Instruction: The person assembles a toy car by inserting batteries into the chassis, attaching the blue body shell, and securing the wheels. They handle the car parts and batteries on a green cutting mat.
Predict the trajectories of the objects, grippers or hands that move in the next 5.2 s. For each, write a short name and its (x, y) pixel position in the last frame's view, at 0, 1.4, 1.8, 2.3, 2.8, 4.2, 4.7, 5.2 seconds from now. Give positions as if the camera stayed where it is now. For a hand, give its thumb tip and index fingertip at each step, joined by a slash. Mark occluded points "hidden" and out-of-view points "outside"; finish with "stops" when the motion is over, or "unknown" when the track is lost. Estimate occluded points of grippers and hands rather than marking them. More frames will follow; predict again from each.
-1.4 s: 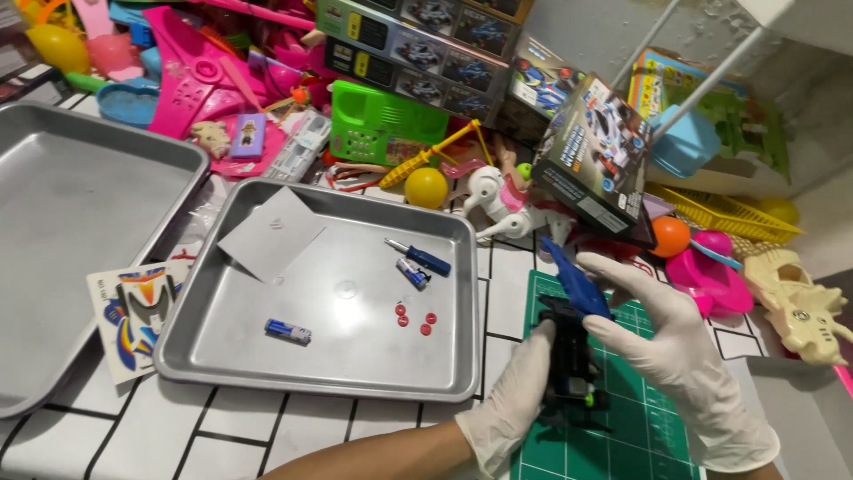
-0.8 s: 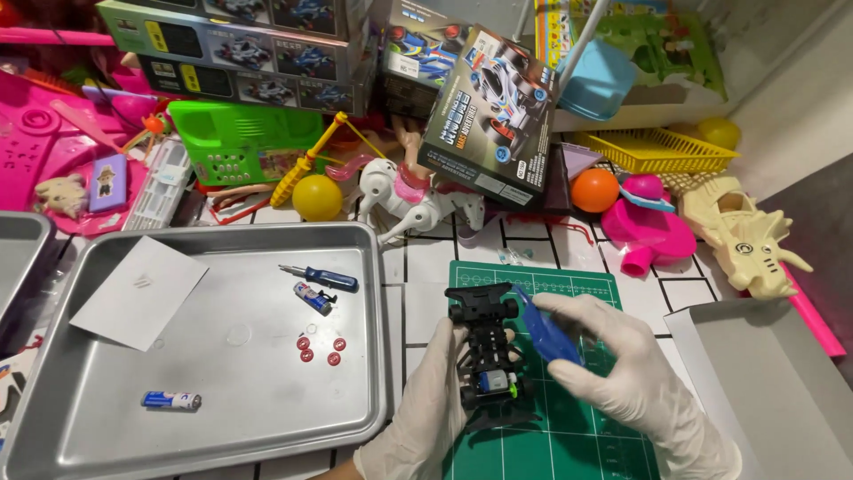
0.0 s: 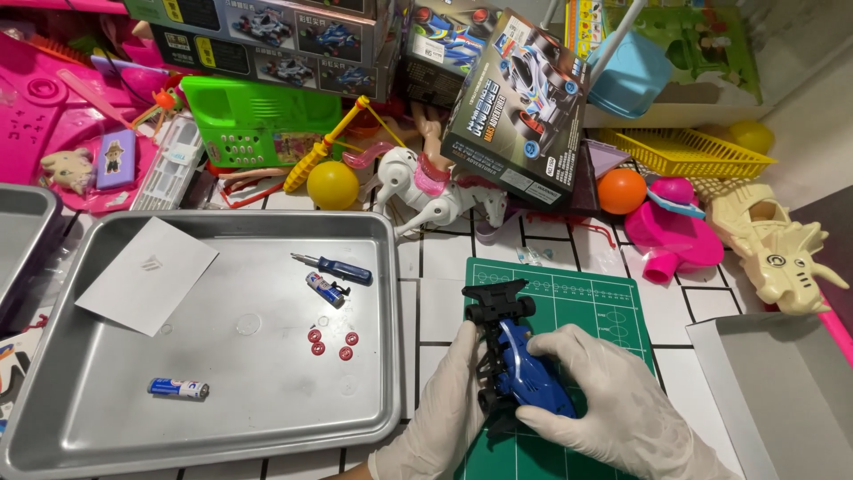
blue car body shell: (529, 373) (515, 347) (517, 349) (515, 351) (511, 342) (548, 396) (547, 391) (529, 387)
black car chassis: (498, 349) (503, 363) (504, 367) (504, 369) (506, 363) (546, 410) (548, 403) (531, 405)
left hand: (466, 321)/(524, 318) (488, 335)/(523, 334) (494, 339)/(526, 335) (500, 338)/(515, 331) (521, 355)/(528, 337) (489, 320)/(511, 301) (509, 318)/(510, 297) (538, 354)/(528, 358)
right hand: (520, 413)/(533, 352) (510, 375)/(520, 325) (510, 374)/(519, 325) (504, 378)/(516, 326) (501, 393)/(528, 328) (359, 294)/(345, 293) (353, 289)/(340, 279) (353, 259)/(331, 256)

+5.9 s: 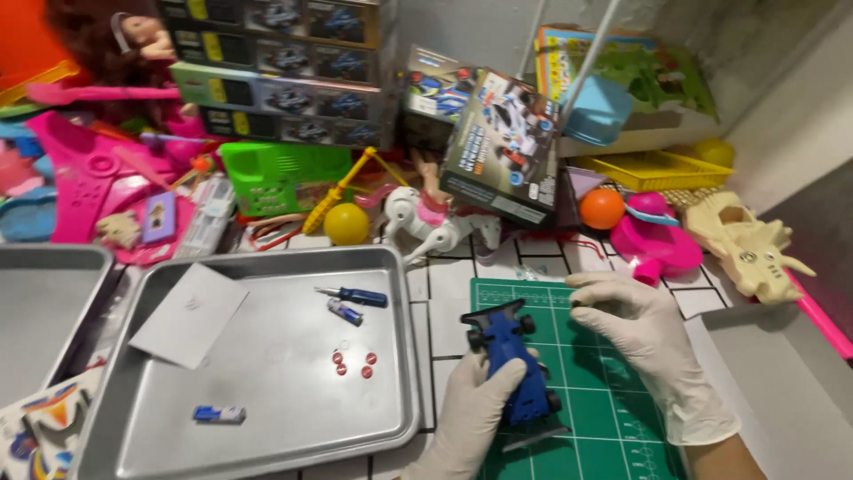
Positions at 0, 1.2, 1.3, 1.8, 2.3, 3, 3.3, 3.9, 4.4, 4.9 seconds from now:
blue car body shell: (514, 363) (494, 345) stops
black car chassis: (512, 373) (488, 351) stops
small black clip: (576, 303) (565, 344) (565, 347) (549, 358) (538, 366) stops
left hand: (524, 359)/(528, 350) (483, 327)/(471, 311) (484, 327)/(472, 310) (492, 331)/(473, 313) stops
right hand: (572, 316)/(571, 300) (565, 353)/(561, 332) (566, 357)/(560, 336) (552, 366)/(542, 344) (542, 372)/(538, 358) (534, 368)/(537, 357) (533, 370)/(535, 359) (534, 367)/(535, 361) (539, 366)/(533, 356) (532, 365)/(534, 352)

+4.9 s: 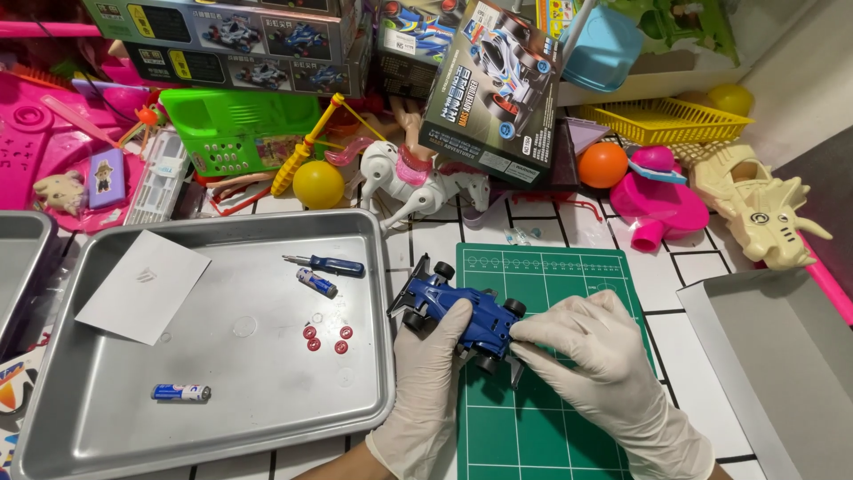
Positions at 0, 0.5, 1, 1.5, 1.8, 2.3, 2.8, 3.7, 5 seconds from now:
black car chassis: (467, 324) (464, 322) (462, 318) (461, 316) (460, 316) (460, 315) (462, 315) (465, 317) (487, 325)
left hand: (465, 303)/(450, 287) (461, 301)/(448, 282) (460, 302)/(441, 281) (458, 299)/(442, 281) (458, 297)/(448, 282) (456, 295)/(449, 279) (457, 296)/(449, 279) (461, 298)/(450, 282) (493, 318)/(489, 297)
right hand: (511, 340)/(513, 328) (510, 339)/(514, 332) (507, 335)/(511, 324) (507, 336)/(512, 316) (503, 335)/(510, 310) (503, 338)/(508, 313) (503, 336)/(509, 317) (505, 341)/(512, 315) (505, 300)/(496, 266)

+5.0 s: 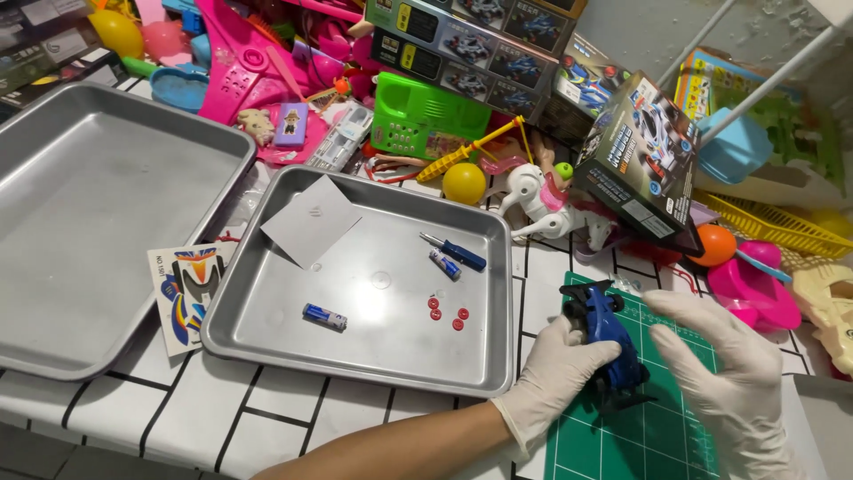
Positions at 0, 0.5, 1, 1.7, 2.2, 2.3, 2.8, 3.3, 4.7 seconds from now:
blue car body shell: (609, 340) (613, 310) hidden hidden (599, 293) (598, 295) (602, 298) (608, 350) (597, 324)
black car chassis: (604, 351) (600, 303) (601, 335) (603, 383) (600, 342) (601, 342) (601, 345) (607, 364) (587, 331)
white paper sheet: (311, 221) (311, 221) (377, 217) (308, 258) stops
small red ring: (433, 303) (433, 303) (433, 303) (433, 303) (433, 303) (433, 303) (453, 286) (477, 266) (452, 302)
left hand: (619, 345)/(606, 327) (601, 322)/(589, 303) (508, 305)/(506, 292) (610, 341)/(603, 323) (581, 306)/(588, 281) (577, 298)/(588, 277) (568, 290)/(603, 278) (608, 330)/(587, 323) (596, 318)/(584, 304)
right hand: (652, 330)/(655, 298) (359, 249)/(310, 206) (383, 212)/(367, 194) (410, 248)/(399, 236) (437, 301)/(423, 282) (434, 303)/(421, 285) (438, 305)/(432, 298) (491, 269)/(478, 267) (644, 371)/(654, 349)

